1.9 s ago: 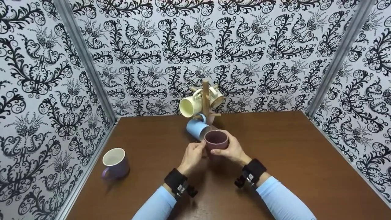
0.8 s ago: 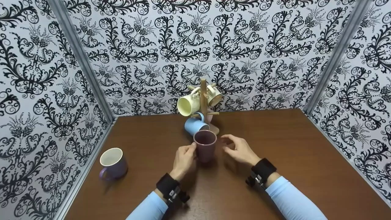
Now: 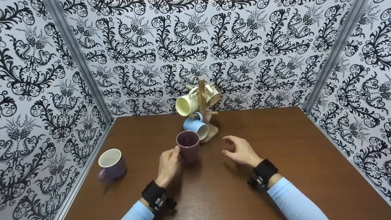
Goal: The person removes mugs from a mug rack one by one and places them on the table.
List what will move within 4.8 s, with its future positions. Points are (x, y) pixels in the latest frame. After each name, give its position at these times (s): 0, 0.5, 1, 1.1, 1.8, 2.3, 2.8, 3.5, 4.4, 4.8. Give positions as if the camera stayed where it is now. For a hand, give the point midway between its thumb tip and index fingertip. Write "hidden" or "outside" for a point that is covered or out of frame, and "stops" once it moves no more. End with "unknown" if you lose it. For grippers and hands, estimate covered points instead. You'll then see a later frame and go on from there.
maroon mug: (188, 145) (179, 147) (171, 148) (168, 148) (156, 152) (150, 155) (143, 158) (138, 160) (139, 161) (136, 160)
left hand: (178, 155) (168, 160) (162, 160) (160, 162) (148, 167) (142, 171) (136, 174) stops

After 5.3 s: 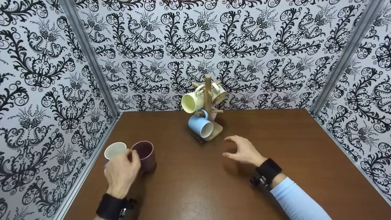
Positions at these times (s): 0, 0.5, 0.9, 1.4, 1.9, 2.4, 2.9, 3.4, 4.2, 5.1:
cream ribbed mug: (218, 94) (218, 94) (218, 94) (218, 94) (218, 94) (218, 94) (218, 94) (216, 94) (214, 97) (212, 101)
wooden mug rack: (208, 103) (208, 103) (208, 103) (208, 103) (208, 103) (210, 113) (210, 113) (208, 113) (202, 110) (201, 107)
left hand: (136, 156) (161, 136) (177, 123) (199, 106) (215, 98) (213, 95) (213, 95) (210, 96) (203, 96) (196, 95)
right hand: (225, 149) (224, 141) (223, 127) (224, 105) (225, 88) (223, 84) (223, 90) (223, 93) (220, 93) (219, 94)

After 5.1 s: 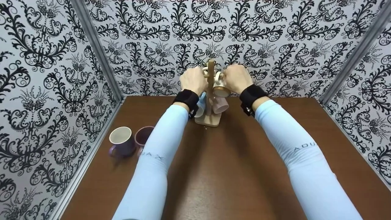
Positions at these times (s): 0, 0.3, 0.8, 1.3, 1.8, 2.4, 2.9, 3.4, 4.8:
cream ribbed mug: (221, 87) (218, 89) (216, 91) stops
left hand: (204, 80) (199, 80) (197, 76) (197, 75) (197, 73) (198, 76) (199, 78) (200, 92) (201, 145)
right hand: (228, 80) (228, 83) (223, 84) (219, 85) (216, 85) (216, 85) (214, 86) (225, 87) (217, 93)

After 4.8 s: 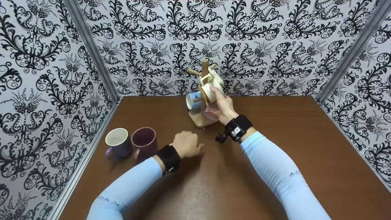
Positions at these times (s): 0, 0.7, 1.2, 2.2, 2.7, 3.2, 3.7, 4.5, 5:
cream ribbed mug: (212, 91) (214, 91) (216, 90) (218, 89) (218, 91) (218, 95) (218, 99) (217, 106) (217, 110)
left hand: (199, 146) (199, 150) (202, 150) (201, 151) (202, 151) (202, 148) (203, 147) (204, 142) (205, 140)
right hand: (214, 92) (216, 89) (219, 84) (221, 80) (222, 83) (221, 88) (221, 91) (217, 99) (216, 104)

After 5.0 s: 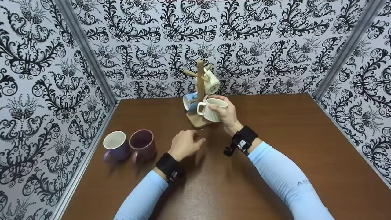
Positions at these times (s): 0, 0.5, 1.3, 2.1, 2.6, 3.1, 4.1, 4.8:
cream ribbed mug: (214, 110) (213, 117) (211, 126) (210, 131) (210, 134) (211, 135) (207, 134) (195, 134)
left hand: (203, 141) (203, 138) (201, 131) (200, 136) (200, 141) (201, 145) (199, 144) (188, 146)
right hand: (213, 104) (210, 112) (208, 123) (207, 128) (205, 131) (207, 133) (215, 135) (219, 139)

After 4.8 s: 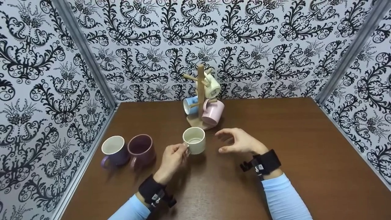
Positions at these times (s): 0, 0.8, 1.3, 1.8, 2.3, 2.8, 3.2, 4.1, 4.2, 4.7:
cream ribbed mug: (194, 140) (178, 143) (173, 145) (168, 148) (167, 149) (167, 149) (167, 149) (164, 147) stops
left hand: (188, 152) (174, 156) (171, 158) (166, 161) (166, 162) (167, 163) (167, 163) (179, 138) (183, 136) (197, 129)
right hand: (219, 145) (222, 146) (222, 147) (222, 148) (222, 149) (221, 149) (222, 149) (226, 130) (226, 129) (231, 123)

